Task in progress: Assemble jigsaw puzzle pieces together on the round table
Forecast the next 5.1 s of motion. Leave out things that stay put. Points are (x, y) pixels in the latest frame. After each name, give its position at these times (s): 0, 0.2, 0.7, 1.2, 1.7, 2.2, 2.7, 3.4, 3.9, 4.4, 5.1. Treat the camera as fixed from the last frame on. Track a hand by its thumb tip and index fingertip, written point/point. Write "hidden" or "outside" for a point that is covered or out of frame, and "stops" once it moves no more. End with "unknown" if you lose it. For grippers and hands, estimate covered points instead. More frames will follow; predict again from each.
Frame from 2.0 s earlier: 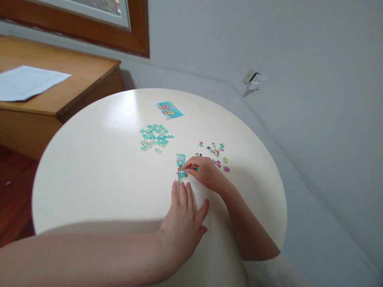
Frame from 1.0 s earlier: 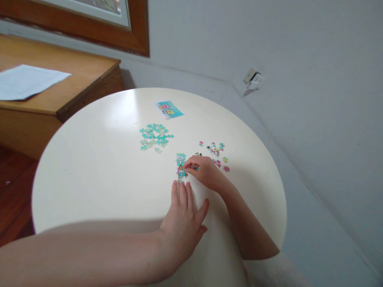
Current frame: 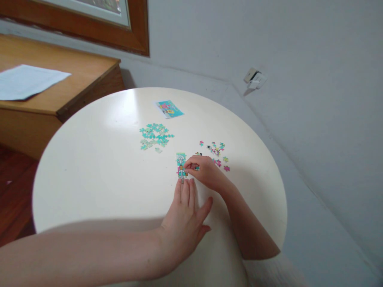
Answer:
left hand: (209, 225)/(209, 197) (211, 220)/(208, 191) (208, 216)/(206, 189) (206, 215)/(206, 190) (206, 214)/(205, 190) (207, 215)/(207, 191) (206, 215)/(206, 191) (205, 214)/(208, 194) (204, 214)/(207, 195) (203, 215)/(208, 197) (205, 221)/(210, 202)
right hand: (186, 170)/(183, 171) (186, 168)/(184, 169) (193, 156)/(192, 156) (203, 152)/(198, 152) (205, 153)/(198, 152) (206, 153)/(198, 152) (203, 153)/(204, 156) (206, 152)/(209, 156) (203, 151)/(207, 156) (200, 152)/(211, 158) (201, 151)/(215, 159)

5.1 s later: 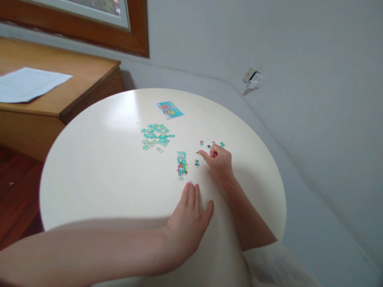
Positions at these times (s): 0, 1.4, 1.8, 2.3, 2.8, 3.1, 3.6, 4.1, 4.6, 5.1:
right hand: (202, 151)/(215, 158) (224, 145)/(226, 148) (226, 145)/(227, 148) (234, 144)/(235, 147) (238, 143)/(238, 148) (237, 143)/(237, 148) (236, 144)/(236, 148) (237, 146)/(237, 148) (237, 152)/(235, 147) (236, 151)/(234, 146)

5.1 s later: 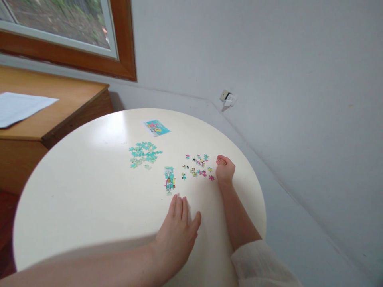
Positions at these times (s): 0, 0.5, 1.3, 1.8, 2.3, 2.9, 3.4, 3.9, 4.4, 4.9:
right hand: (219, 161)/(217, 157) (218, 161)/(216, 157) (218, 161)/(220, 154) (218, 162)/(220, 154) (218, 160)/(224, 152) (219, 161)/(222, 152) (217, 163)/(218, 152) (214, 164)/(215, 151) stops

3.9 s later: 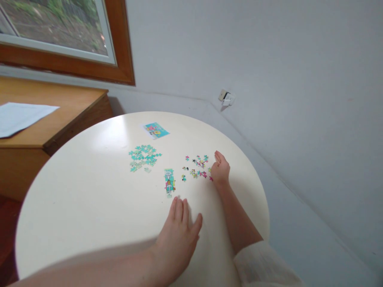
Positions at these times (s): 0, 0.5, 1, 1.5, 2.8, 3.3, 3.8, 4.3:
right hand: (214, 165)/(215, 151) (212, 163)/(212, 149) (212, 163)/(213, 149) (213, 163)/(213, 149) (215, 164)/(215, 149) (211, 165)/(206, 152) (204, 168)/(194, 165) (207, 166)/(198, 162)

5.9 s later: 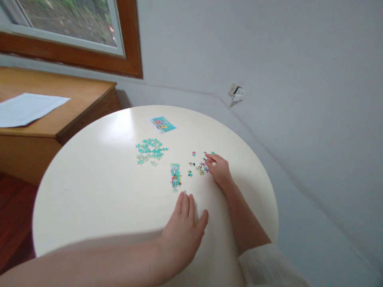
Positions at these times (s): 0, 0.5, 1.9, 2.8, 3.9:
left hand: (204, 229)/(205, 210) (205, 229)/(206, 210) (204, 229)/(205, 210) (204, 230)/(206, 210) (200, 213)/(200, 203)
right hand: (207, 162)/(203, 156) (208, 158)/(204, 160) (213, 155)/(209, 151) (204, 156)/(205, 157) (209, 155)/(207, 154)

